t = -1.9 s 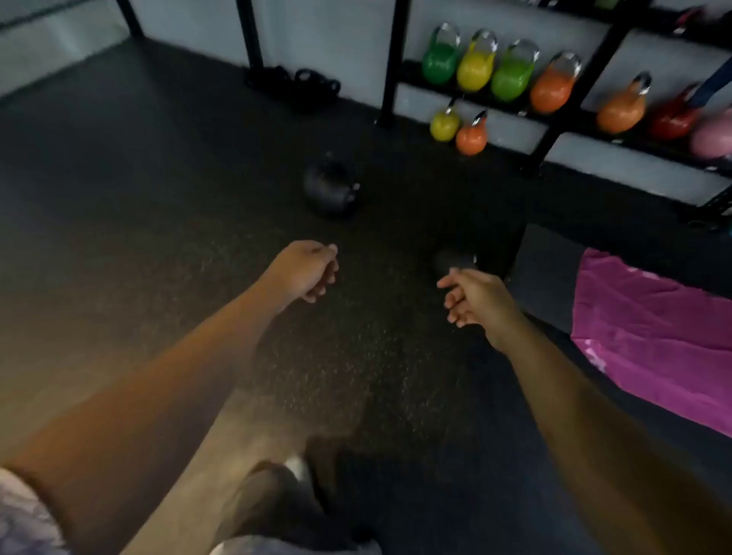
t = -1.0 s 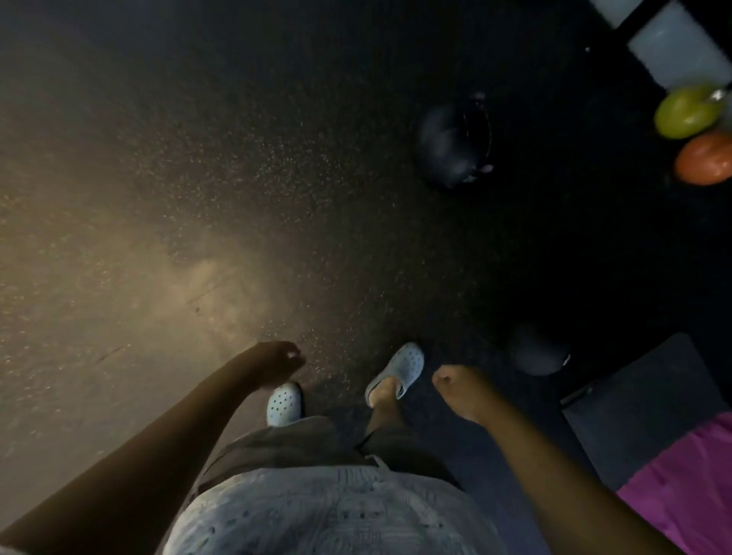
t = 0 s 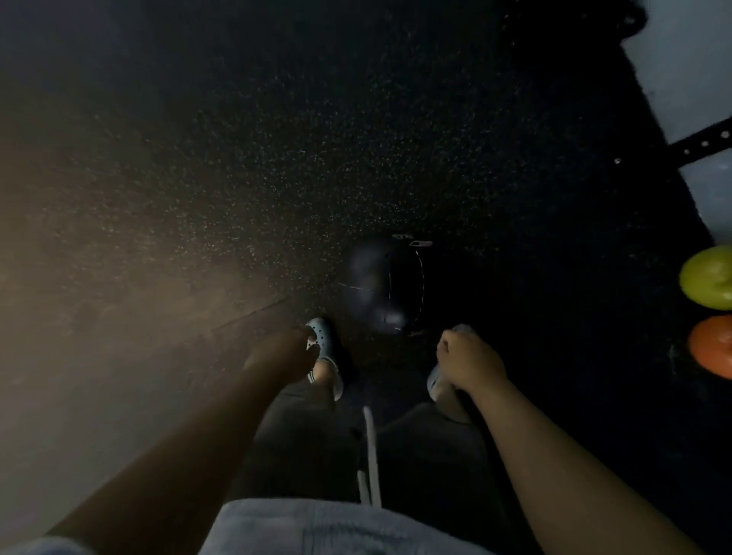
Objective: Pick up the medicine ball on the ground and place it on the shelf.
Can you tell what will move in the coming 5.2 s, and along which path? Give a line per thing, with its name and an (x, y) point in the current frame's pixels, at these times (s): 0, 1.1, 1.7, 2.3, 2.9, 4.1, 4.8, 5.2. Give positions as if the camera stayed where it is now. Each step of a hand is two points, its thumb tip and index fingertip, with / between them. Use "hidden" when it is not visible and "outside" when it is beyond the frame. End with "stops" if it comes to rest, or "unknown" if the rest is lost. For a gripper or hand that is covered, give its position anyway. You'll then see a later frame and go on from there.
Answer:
black 2 kg medicine ball with purple tabs: (387, 284) (424, 247) hidden hidden hidden hidden hidden hidden
left hand: (317, 340)/(314, 333) (377, 206)/(367, 226) unknown
right hand: (446, 335)/(446, 344) (483, 226)/(475, 238) unknown

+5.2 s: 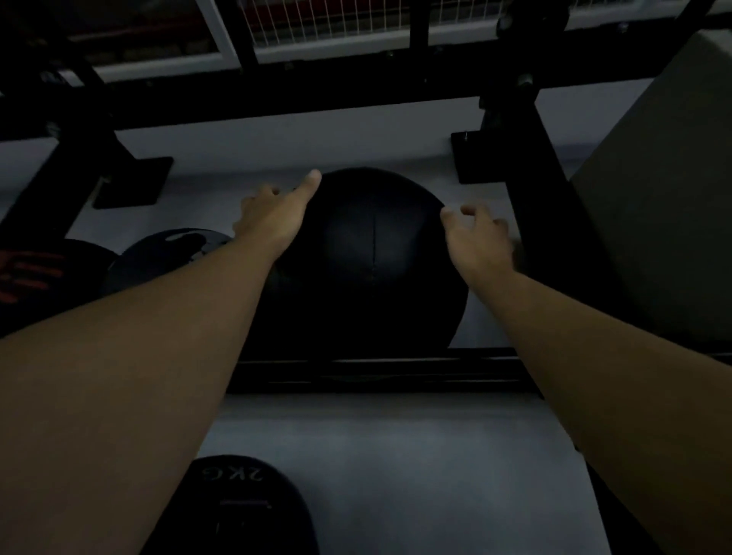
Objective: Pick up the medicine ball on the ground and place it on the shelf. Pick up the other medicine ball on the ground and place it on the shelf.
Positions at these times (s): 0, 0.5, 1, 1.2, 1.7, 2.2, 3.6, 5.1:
large black 4 kg medicine ball with orange tab: (366, 269) (365, 267) (360, 224) (346, 203) (418, 196) outside outside hidden
left hand: (317, 169)/(280, 192) (310, 179)/(282, 205) (233, 150)/(247, 185) (201, 153)/(222, 184) (145, 155)/(192, 201) outside/(227, 499) (389, 523)/(354, 475) unknown
right hand: (446, 207)/(459, 212) (443, 208)/(446, 226) (480, 164)/(479, 189) (504, 139)/(503, 161) outside/(651, 192) outside (588, 523)/(586, 477) unknown

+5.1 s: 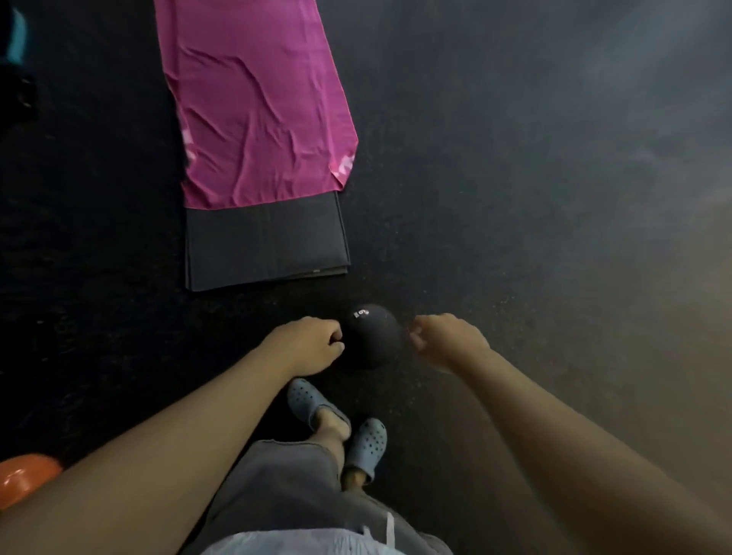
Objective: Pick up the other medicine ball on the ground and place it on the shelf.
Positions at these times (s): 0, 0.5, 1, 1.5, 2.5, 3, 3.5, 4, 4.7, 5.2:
left hand: (345, 346)/(342, 339) (339, 321)/(330, 320) (344, 314)/(346, 325) (337, 311)/(353, 319) unknown
right hand: (412, 331)/(414, 335) (399, 318)/(407, 322) (391, 311)/(393, 325) (388, 306)/(380, 317) unknown

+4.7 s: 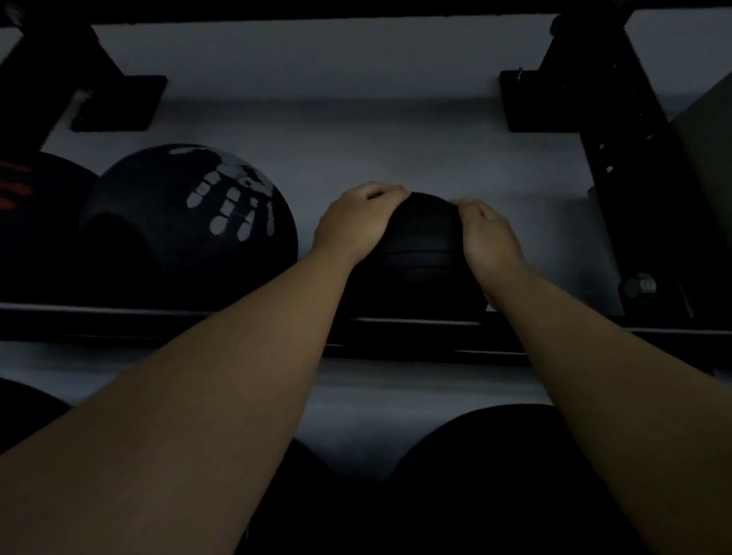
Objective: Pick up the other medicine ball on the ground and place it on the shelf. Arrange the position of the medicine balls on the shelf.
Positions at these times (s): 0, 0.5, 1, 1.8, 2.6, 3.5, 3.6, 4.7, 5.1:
black 2 kg medicine ball with purple tabs: (300, 509) (300, 509) (300, 509) (300, 509) (300, 509) (300, 509) (300, 509) outside outside
large black 4 kg medicine ball with orange tab: (503, 492) (503, 492) (503, 492) outside outside outside outside outside outside
left hand: (408, 185)/(408, 196) (388, 193)/(381, 189) (408, 304)/(393, 256) (550, 532)/(427, 460) (540, 491)/(450, 491) (481, 466)/(380, 498) (476, 473)/(392, 494) (115, 479)/(97, 456) (128, 460)/(119, 472)
right hand: (465, 204)/(440, 212) (469, 214)/(455, 219) (459, 282)/(450, 256) (688, 463)/(691, 422) outside/(672, 450) (705, 455)/(657, 448) (726, 477)/(667, 451) (250, 492)/(301, 461) (235, 448)/(304, 467)

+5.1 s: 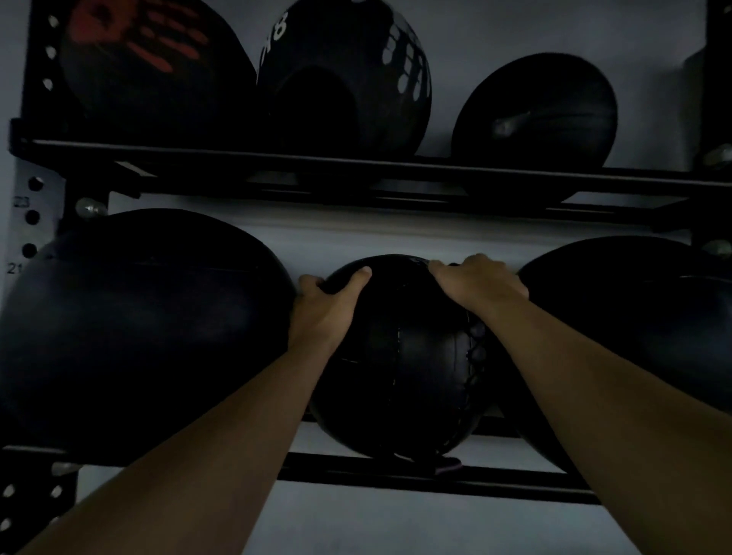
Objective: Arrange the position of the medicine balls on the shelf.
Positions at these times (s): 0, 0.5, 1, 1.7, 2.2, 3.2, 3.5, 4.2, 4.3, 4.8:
left hand: (367, 263)/(326, 281) (352, 262)/(318, 287) (373, 256)/(361, 277) (377, 262)/(345, 275) (382, 263)/(347, 262) (277, 241)/(250, 226) (122, 210)/(109, 216) (107, 220)/(106, 214) (104, 220)/(107, 213) (173, 182)/(184, 183)
right hand: (433, 259)/(460, 277) (441, 262)/(430, 267) (415, 280)/(434, 268) (419, 281)/(437, 263) (416, 282)/(431, 258) (357, 271)/(372, 251) (142, 230)/(199, 219) (145, 233)/(206, 216) (143, 235)/(204, 218) (265, 204)/(279, 208)

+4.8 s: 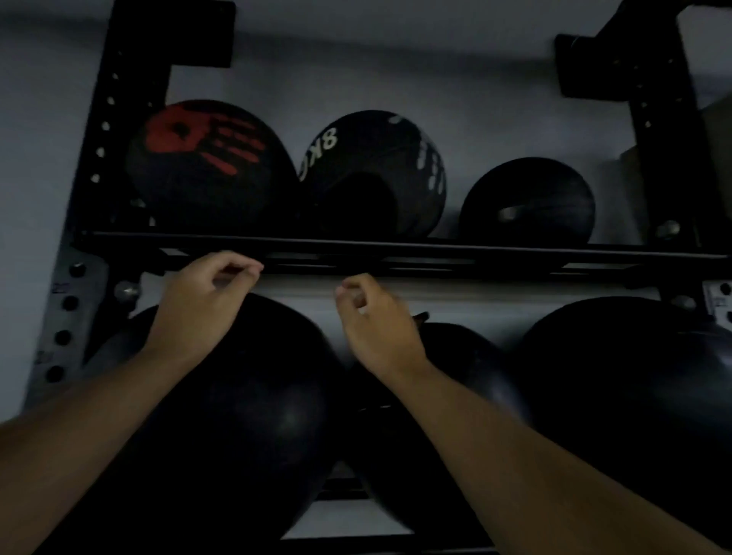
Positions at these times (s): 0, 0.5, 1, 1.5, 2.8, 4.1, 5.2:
small black 6 kg slam ball: (527, 212) (527, 212) (530, 207) (507, 201) (515, 192) stops
left hand: (255, 270)/(267, 271) (521, 180)/(515, 184) (558, 171)/(550, 155) (518, 178)/(502, 158) (390, 131)/(369, 113) (308, 115)/(304, 106) (170, 118)/(158, 105)
right hand: (338, 287)/(340, 287) (596, 160)/(592, 168) (588, 163)/(583, 183) (542, 150)/(538, 156) (428, 135)/(431, 123) (339, 111)/(357, 90) (187, 119)/(220, 99)

